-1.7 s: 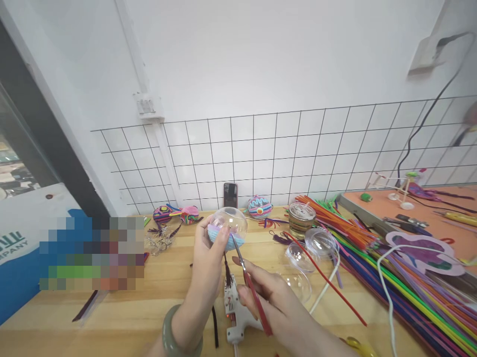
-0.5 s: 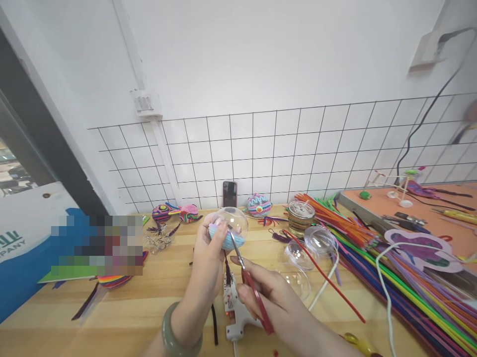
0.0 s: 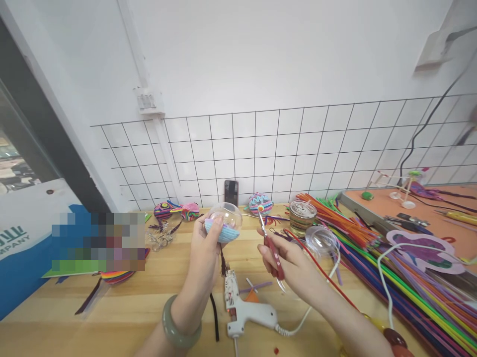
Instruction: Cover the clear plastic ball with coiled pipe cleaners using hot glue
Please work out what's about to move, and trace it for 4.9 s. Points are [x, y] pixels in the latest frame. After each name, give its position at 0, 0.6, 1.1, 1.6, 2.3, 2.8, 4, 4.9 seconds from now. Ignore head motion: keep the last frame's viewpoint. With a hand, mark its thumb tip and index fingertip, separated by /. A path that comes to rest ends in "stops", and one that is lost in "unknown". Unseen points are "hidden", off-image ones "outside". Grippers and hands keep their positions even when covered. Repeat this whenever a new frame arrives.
clear plastic ball with blue coils and tassel: [224, 222] [229, 226] [229, 225] [228, 224] [231, 226] [249, 238] [294, 270] [268, 248]
red-handled scissors: [270, 245] [254, 253] [247, 262] [250, 264] [250, 264] [250, 264] [250, 264] hidden
light purple pipe cleaner: [336, 268] [336, 268] [336, 268] [336, 268] [360, 262] [358, 249] [316, 254] [300, 229]
left hand: [222, 216]/[217, 215] [228, 220]/[220, 215] [229, 220]/[220, 215] [227, 218]/[220, 212] [232, 222]/[223, 215] [260, 250]/[240, 217] [281, 304]/[250, 215] [273, 269]/[256, 222]
right hand: [258, 247]/[255, 250] [262, 261]/[256, 243] [257, 269]/[252, 262] [333, 244]/[331, 248] [358, 276]/[362, 283] [347, 257]/[345, 261] [324, 263]/[273, 229] [295, 230]/[292, 231]

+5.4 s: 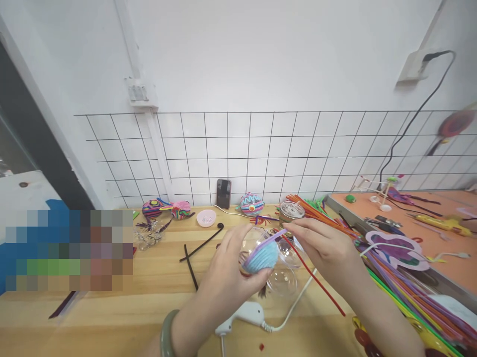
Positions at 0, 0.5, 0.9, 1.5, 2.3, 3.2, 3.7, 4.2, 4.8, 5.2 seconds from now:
clear plastic ball with blue coils and tassel: [259, 251] [262, 254] [262, 255] [267, 259] [268, 259] [273, 262] [273, 263] [272, 262] [254, 254] [259, 251]
light purple pipe cleaner: [275, 236] [277, 234] [275, 239] [274, 246] [276, 246] [277, 249] [278, 249] [280, 245] [278, 245] [278, 250]
left hand: [262, 269]/[254, 226] [266, 272]/[267, 235] [267, 275]/[266, 237] [272, 280]/[270, 241] [271, 280]/[273, 242] [274, 290]/[273, 243] [277, 292]/[275, 243] [271, 294]/[265, 240] [236, 251]/[239, 228] [246, 236]/[251, 232]
right hand: [299, 234]/[282, 228] [299, 233]/[282, 228] [291, 238]/[277, 228] [293, 242]/[274, 239] [296, 241]/[276, 239] [299, 251]/[284, 245] [305, 251]/[286, 242] [305, 251]/[287, 244] [293, 261]/[276, 247] [285, 253]/[274, 242]

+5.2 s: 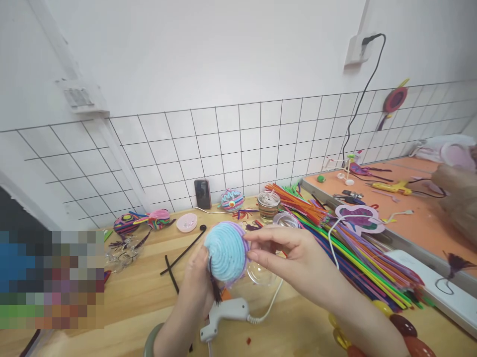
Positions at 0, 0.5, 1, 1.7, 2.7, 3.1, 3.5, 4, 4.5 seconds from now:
left hand: [212, 240]/[223, 233] [216, 236]/[236, 237] [214, 237]/[233, 235] [212, 237]/[232, 235] [213, 239]/[234, 238] stops
right hand: [247, 251]/[238, 241] [243, 247]/[235, 227] [235, 258]/[232, 227] [235, 257]/[232, 229] [235, 257]/[231, 233] [236, 256]/[231, 233] [237, 255]/[233, 234] stops

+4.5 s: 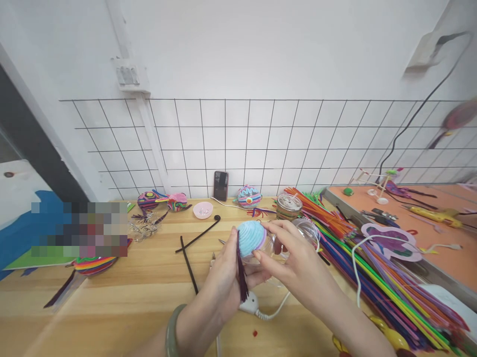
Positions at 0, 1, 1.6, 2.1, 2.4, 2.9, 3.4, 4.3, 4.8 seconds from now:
clear plastic ball with blue coils and tassel: [253, 244] [253, 244] [253, 244] [252, 244] [253, 244] [252, 242] [235, 226] [191, 200] [199, 206]
white hot glue gun: [248, 303] [248, 303] [248, 303] [248, 303] [248, 303] [248, 303] [248, 303] [234, 259] [243, 253]
light purple pipe cleaner: [263, 242] [262, 241] [262, 241] [261, 241] [262, 241] [260, 240] [240, 224] [196, 196] [208, 203]
left hand: [240, 230]/[259, 233] [242, 231]/[259, 238] [241, 232]/[259, 236] [241, 231]/[261, 237] [241, 232]/[260, 239] [240, 230]/[259, 236] [220, 216]/[242, 221] [169, 196]/[196, 192] [182, 198]/[197, 194]
right hand: [259, 249]/[255, 230] [259, 248]/[255, 227] [259, 247]/[255, 226] [259, 247]/[253, 226] [259, 249]/[253, 228] [263, 248]/[256, 225] [268, 235]/[266, 214] [245, 265]/[239, 255] [249, 265]/[253, 279]

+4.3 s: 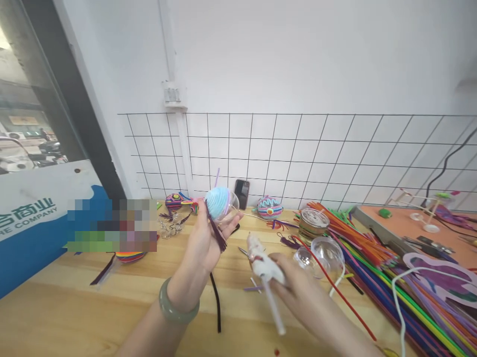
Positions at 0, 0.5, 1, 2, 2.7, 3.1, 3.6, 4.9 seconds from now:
clear plastic ball with blue coils and tassel: [221, 204] [228, 211] [233, 213] [234, 213] [234, 213] [234, 214] [235, 214] [206, 200]
white hot glue gun: [263, 266] [287, 257] [276, 266] [280, 265] [278, 267] [281, 267] [280, 268] [251, 285]
light purple pipe cleaner: [227, 201] [236, 209] [243, 211] [243, 211] [244, 211] [244, 212] [244, 212] [215, 196]
left hand: [204, 199]/[226, 198] [214, 202]/[225, 200] [219, 208]/[230, 204] [220, 208]/[234, 205] [220, 207]/[235, 206] [220, 208]/[235, 206] [220, 207]/[236, 206] [189, 197]/[204, 193]
right hand: [269, 275]/[263, 264] [281, 272]/[283, 288] [272, 275]/[261, 268] [276, 274]/[268, 274] [275, 274]/[267, 272] [277, 276]/[268, 271] [276, 276]/[269, 272] [269, 289]/[252, 275]

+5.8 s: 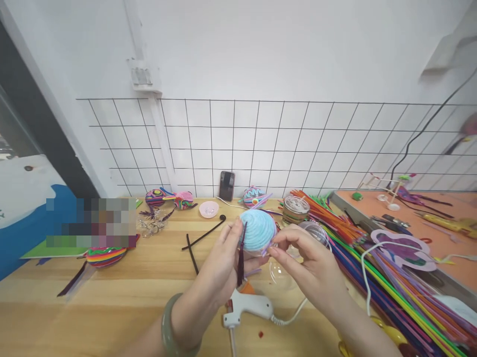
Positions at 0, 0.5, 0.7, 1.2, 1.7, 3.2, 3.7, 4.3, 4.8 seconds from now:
right hand: [271, 247]/[272, 250] [270, 248]/[271, 252] [270, 248]/[272, 252] [270, 250]/[267, 248] [269, 250]/[268, 250] [271, 251]/[276, 233] [273, 256]/[284, 231] [273, 256]/[277, 239] [274, 257]/[277, 240]

